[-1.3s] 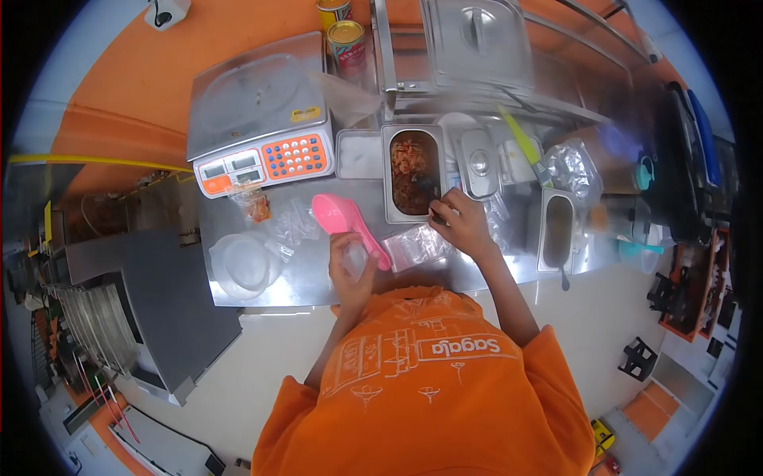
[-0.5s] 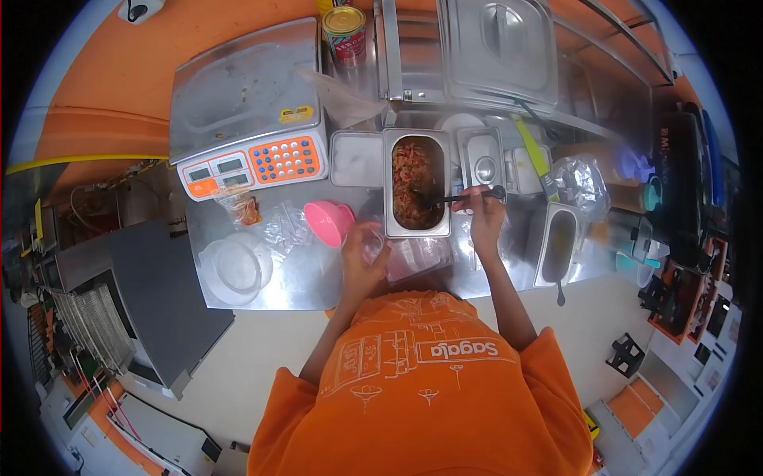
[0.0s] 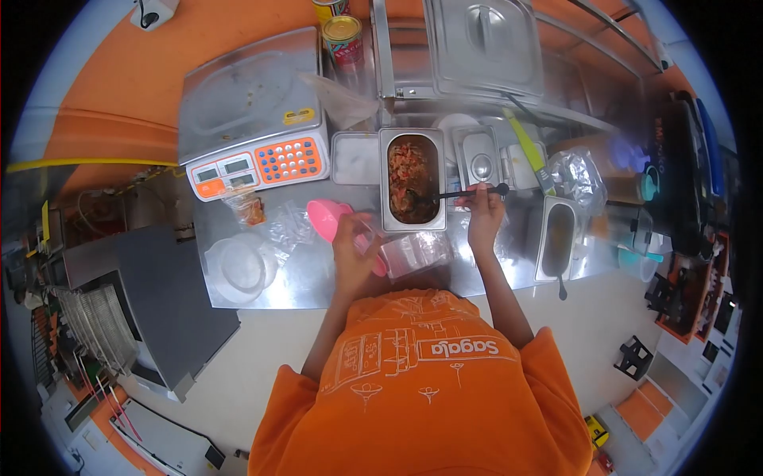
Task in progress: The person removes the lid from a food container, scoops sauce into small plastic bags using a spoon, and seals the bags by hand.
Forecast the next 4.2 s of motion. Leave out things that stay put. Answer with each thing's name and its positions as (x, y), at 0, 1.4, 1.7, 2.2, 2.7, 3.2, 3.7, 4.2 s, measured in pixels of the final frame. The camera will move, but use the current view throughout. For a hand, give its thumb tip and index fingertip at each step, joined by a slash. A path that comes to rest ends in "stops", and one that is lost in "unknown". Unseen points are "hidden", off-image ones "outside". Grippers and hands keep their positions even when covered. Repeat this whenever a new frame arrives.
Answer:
black long-handled spoon: (451, 195) (484, 214) (472, 253) (496, 226) (498, 208) (408, 223) stops
small clear zip bag: (364, 239) (426, 200) (424, 194) (422, 187) (406, 183) (380, 208) (421, 273) (471, 299)
left hand: (380, 233)/(368, 218) (428, 206)/(431, 182) (441, 211)/(437, 174) (442, 205)/(430, 168) (427, 193)/(417, 161) (382, 220)/(377, 178) (442, 288)/(450, 267) (483, 296)/(496, 270)
right hand: (482, 184)/(469, 193) (513, 221)/(506, 221) (482, 290)/(481, 285) (539, 264)/(528, 248) (530, 237)/(521, 225) (452, 234)/(441, 216) (445, 278)/(447, 264) (477, 288)/(479, 280)

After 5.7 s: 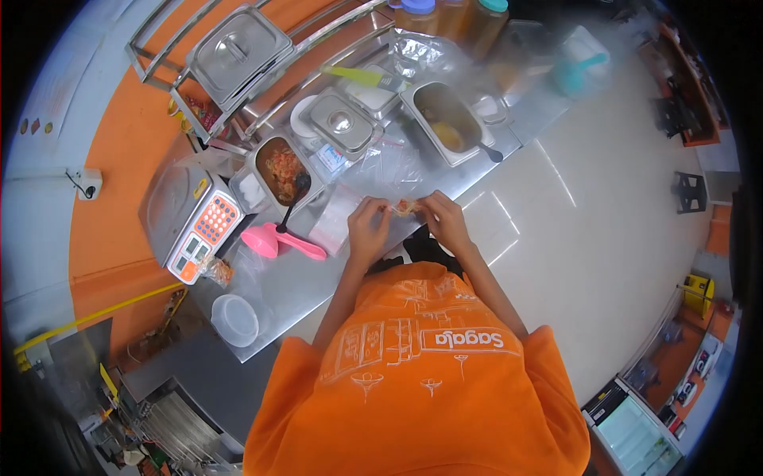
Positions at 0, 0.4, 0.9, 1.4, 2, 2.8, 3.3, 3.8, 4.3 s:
small clear zip bag: (405, 208) (405, 208) (374, 227) (294, 274) (239, 310) (216, 275) stops
left hand: (388, 209)/(387, 206) (389, 201)/(388, 202) (353, 220)/(351, 219) (282, 275)/(279, 273) (227, 313)/(226, 313) (202, 280)/(201, 279) (242, 267)/(241, 276) (384, 154)/(379, 136) (385, 151)/(386, 139)
right hand: (422, 208)/(422, 206) (420, 214)/(423, 210) (386, 231)/(389, 227) (298, 279)/(299, 276) (236, 317)/(232, 312) (303, 271)/(303, 265) (463, 259)/(458, 244) (444, 205)/(437, 188) (438, 186)/(431, 170)

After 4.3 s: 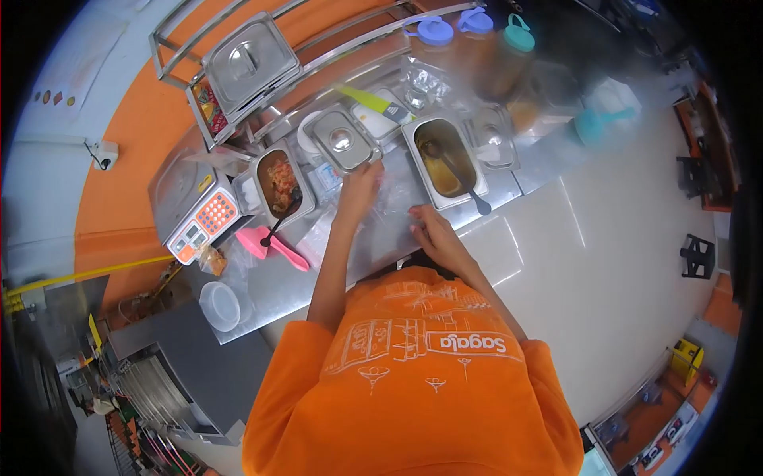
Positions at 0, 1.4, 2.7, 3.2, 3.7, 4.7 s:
black long-handled spoon: (281, 217) (281, 217) (281, 217) (281, 217) (281, 217) (289, 195)
small clear zip bag: (381, 190) (303, 273) (279, 270) (275, 271) (265, 277) (268, 249)
left hand: (377, 183)/(380, 171) (297, 273)/(297, 271) (272, 274)/(267, 271) (270, 271)/(260, 274) (277, 281)/(252, 264) (278, 244)/(262, 233)
right hand: (418, 230)/(414, 213) (308, 276)/(307, 273) (286, 271)/(288, 267) (283, 264)/(280, 256) (273, 277)/(271, 265) (282, 196)/(275, 193)

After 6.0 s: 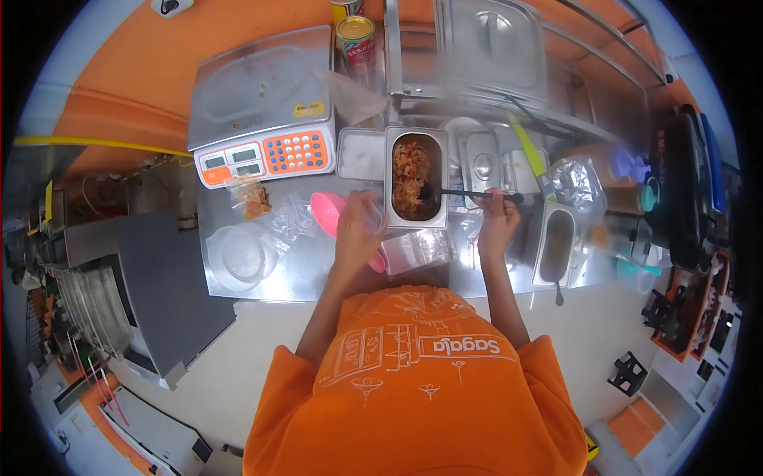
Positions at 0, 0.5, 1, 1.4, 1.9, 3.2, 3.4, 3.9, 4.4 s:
black long-handled spoon: (460, 193) (482, 185) (489, 198) (469, 236) (485, 223) (472, 191) (491, 191) (473, 248) (490, 198)
small clear zip bag: (372, 217) (400, 185) (420, 195) (416, 188) (415, 185) (383, 191) (399, 188) (410, 189) (404, 186)
left hand: (385, 214)/(372, 192) (405, 196)/(403, 166) (420, 201)/(424, 171) (439, 204)/(426, 169) (436, 197)/(418, 163) (396, 195)/(382, 168) (408, 193)/(397, 163) (426, 200)/(413, 167) (425, 194)/(408, 165)
right hand: (500, 191)/(488, 200) (531, 189)/(522, 196) (517, 200)/(512, 203) (474, 260)/(485, 254) (516, 246)/(513, 238) (518, 195)/(504, 198) (545, 200)/(527, 200) (491, 270)/(491, 265) (551, 226)/(533, 216)

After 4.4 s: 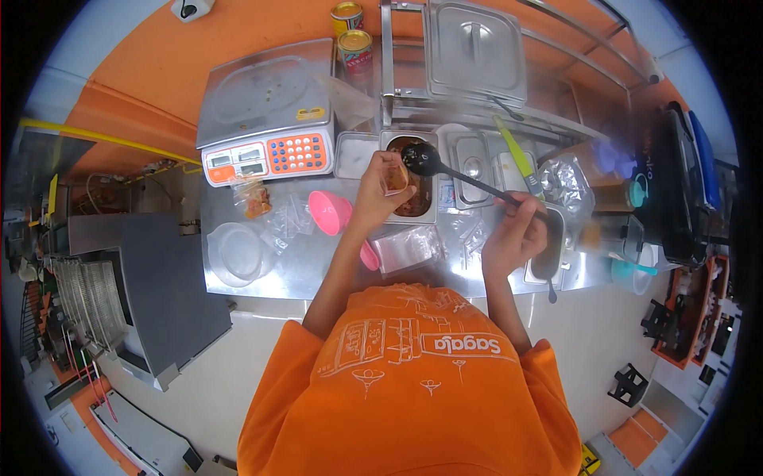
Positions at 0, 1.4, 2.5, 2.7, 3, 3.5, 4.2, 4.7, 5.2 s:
black long-handled spoon: (472, 182) (415, 216) stops
small clear zip bag: (395, 178) (391, 239) (322, 259) (314, 264) (307, 273) (307, 266) (252, 189) (249, 192) (255, 205)
left hand: (414, 186)/(399, 159) (374, 272)/(347, 249) (264, 280)/(237, 267) (263, 283)/(237, 273) (256, 283)/(236, 277) (258, 270)/(238, 260) (235, 209)/(223, 204) (278, 217)/(270, 204) (485, 307)/(489, 292)
right hand: (529, 202)/(513, 196) (405, 281)/(407, 282) (284, 288)/(286, 285) (269, 290)/(267, 287) (267, 294)/(266, 291) (282, 292)/(285, 291) (420, 290)/(419, 271) (480, 244)/(489, 225) (512, 285)/(522, 278)

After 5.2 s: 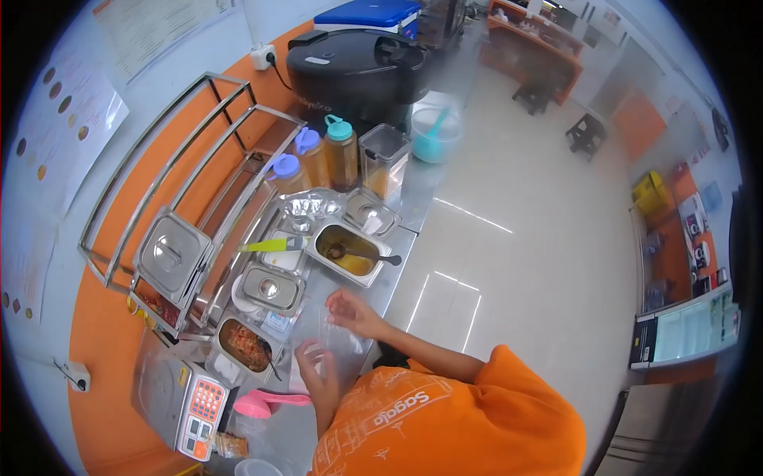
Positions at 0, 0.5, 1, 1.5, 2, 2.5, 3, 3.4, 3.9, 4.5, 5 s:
black long-handled spoon: (271, 362) (271, 362) (271, 362) (271, 362) (271, 362) (271, 362) (271, 362) (271, 362) (271, 362) (260, 348) (250, 340)
small clear zip bag: (325, 327) (325, 344) (339, 362) (355, 366) (335, 364) (318, 395) (279, 397) (261, 404) (252, 399) (233, 409) (270, 385)
left hand: (328, 354)/(317, 345) (329, 347)/(308, 334) (339, 365)/(326, 352) (360, 366)/(347, 364) (342, 381)/(346, 381) (316, 397)/(314, 402) (272, 390)/(254, 396) (254, 400)/(248, 408) (262, 391)/(234, 387) (237, 397)/(220, 397) (280, 383)/(264, 375)
right hand: (328, 320)/(329, 307) (348, 336)/(345, 329) (363, 363)/(358, 359) (361, 368)/(361, 364) (348, 385)/(350, 383) (327, 397)/(331, 390) (293, 403)/(292, 397) (260, 391)/(255, 382) (257, 398)/(244, 383) (258, 361)/(252, 357) (252, 342)/(242, 344)

